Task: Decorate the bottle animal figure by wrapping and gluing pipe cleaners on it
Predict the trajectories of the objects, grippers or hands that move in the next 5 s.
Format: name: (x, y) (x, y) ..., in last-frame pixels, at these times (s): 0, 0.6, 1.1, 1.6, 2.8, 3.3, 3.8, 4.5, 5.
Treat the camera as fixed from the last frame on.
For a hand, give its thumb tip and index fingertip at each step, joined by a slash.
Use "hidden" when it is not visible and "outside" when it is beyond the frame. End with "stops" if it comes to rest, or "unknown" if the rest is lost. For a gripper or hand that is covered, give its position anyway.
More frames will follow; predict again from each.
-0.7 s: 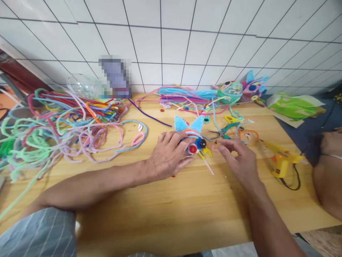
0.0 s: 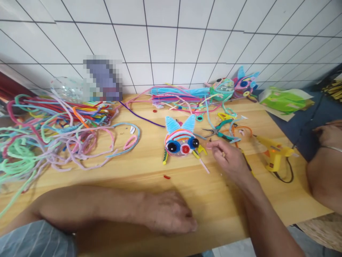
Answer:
light green pipe cleaner: (207, 109) (207, 109) (207, 109) (207, 109) (208, 99) (209, 106) (226, 133) (205, 196) (192, 195)
left hand: (185, 227)/(181, 227) (191, 224)/(181, 224) (191, 223)/(182, 224) (192, 223)/(184, 224) (188, 224)/(186, 225) (189, 224)/(183, 225) (192, 219)/(186, 222) (197, 191)/(203, 196) (196, 187)/(193, 195)
right hand: (214, 149)/(207, 148) (209, 152)/(203, 152) (208, 152)/(202, 152) (212, 152)/(204, 151) (208, 98)/(209, 102) (210, 98)/(218, 103) (228, 119)/(230, 117) (216, 182)/(217, 181) (200, 183)/(201, 174)

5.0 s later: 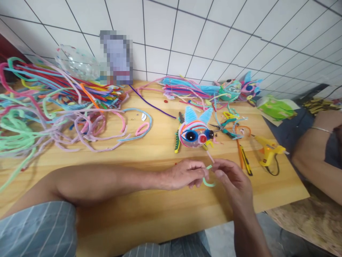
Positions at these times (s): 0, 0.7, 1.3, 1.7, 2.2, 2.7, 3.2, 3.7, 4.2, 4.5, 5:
light green pipe cleaner: (206, 180) (218, 156) (197, 148) (199, 150) (204, 151) hidden hidden hidden (234, 144) (251, 170) (239, 209)
left hand: (211, 173)/(206, 180) (210, 158)/(209, 160) (193, 131)/(191, 135) (193, 133)/(192, 135) (194, 135)/(194, 138) (194, 133)/(193, 138) (191, 134)/(191, 138) (192, 134)/(192, 137) (211, 142)/(211, 149) (223, 161)/(223, 170) (217, 189)/(215, 197)
right hand: (215, 169)/(214, 162) (220, 155)/(219, 157) (218, 139)/(218, 135) (217, 140)/(217, 136) (219, 141)/(220, 137) (226, 140)/(227, 134) (228, 140)/(228, 135) (227, 139)/(227, 134) (229, 145)/(232, 137) (234, 163)/(232, 160) (232, 192)/(228, 196)

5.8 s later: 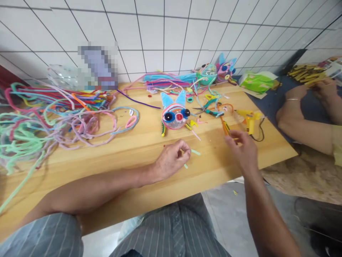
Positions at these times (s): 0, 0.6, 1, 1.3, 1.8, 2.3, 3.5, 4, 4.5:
teal-handled pliers: (206, 109) (206, 109) (206, 109) (206, 107) (235, 72) (264, 132) (254, 100) outside hidden
left hand: (187, 152)/(187, 154) (184, 150)/(184, 153) (184, 150)/(184, 152) (185, 151)/(184, 153) (185, 151)/(184, 153) (186, 151)/(184, 154) (229, 125)/(238, 124) (212, 106)/(215, 104) (239, 70)/(244, 72)
right hand: (226, 136)/(230, 133) (215, 131)/(219, 128) (208, 119)/(208, 117) (208, 112)/(208, 112) (236, 75)/(237, 82) (261, 135)/(267, 141) (256, 100)/(245, 102) outside unknown

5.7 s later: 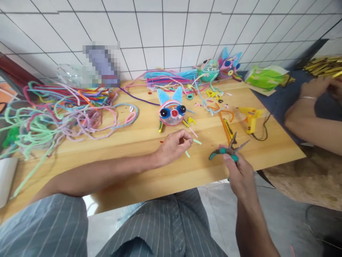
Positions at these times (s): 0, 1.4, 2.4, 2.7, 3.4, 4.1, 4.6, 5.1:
light green pipe cleaner: (192, 143) (190, 145) (193, 148) (193, 149) (188, 154) (187, 157) (166, 148) (142, 123)
short light green pipe cleaner snippet: hidden hidden hidden hidden (193, 140) (195, 144) (200, 141) (191, 148)
teal-handled pliers: (229, 151) (205, 150) (203, 150) (204, 151) (209, 145) (213, 137) stops
left hand: (192, 142)/(190, 144) (190, 143)/(188, 146) (190, 149)/(193, 150) (190, 148)/(191, 152) (187, 144)/(189, 141) (189, 146)/(190, 148) (165, 137)/(166, 138) (170, 144)/(168, 143)
right hand: (222, 154)/(218, 149) (200, 151)/(203, 138) (198, 151)/(200, 142) (199, 151)/(199, 147) (206, 147)/(207, 135) (196, 147)/(196, 141) (201, 140)/(201, 142) (194, 148)/(190, 148)

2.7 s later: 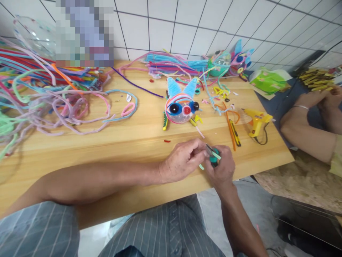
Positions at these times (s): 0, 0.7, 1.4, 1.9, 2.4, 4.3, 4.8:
light green pipe cleaner: (205, 153) (196, 156) (195, 160) (173, 150) (143, 116) stops
short light green pipe cleaner snippet: hidden (202, 142) (205, 147) (212, 144) (203, 151) (190, 144) (190, 144)
teal-handled pliers: (214, 155) (216, 147) (220, 139) stops
yellow hot glue gun: (258, 120) (258, 120) (258, 120) (258, 120) (258, 120) (246, 98) (225, 95)
left hand: (204, 153)/(204, 157) (196, 145)/(198, 143) (198, 149)/(199, 150) (174, 138)/(175, 138) (182, 148)/(177, 145) (185, 143)/(182, 146) (186, 142)/(183, 145)
right hand: (207, 154)/(209, 150) (213, 149)/(216, 136) (209, 151)/(208, 144) (215, 145)/(213, 146) (208, 153)/(203, 152) (228, 115)/(229, 110) (219, 103)/(224, 115)

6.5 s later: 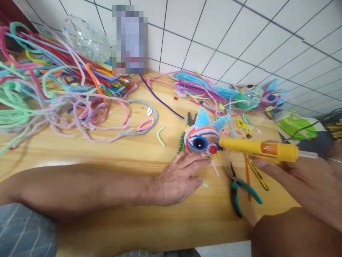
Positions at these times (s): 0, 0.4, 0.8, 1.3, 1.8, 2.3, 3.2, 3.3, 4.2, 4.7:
right hand: (251, 160)/(271, 176) (253, 158)/(265, 173) unknown

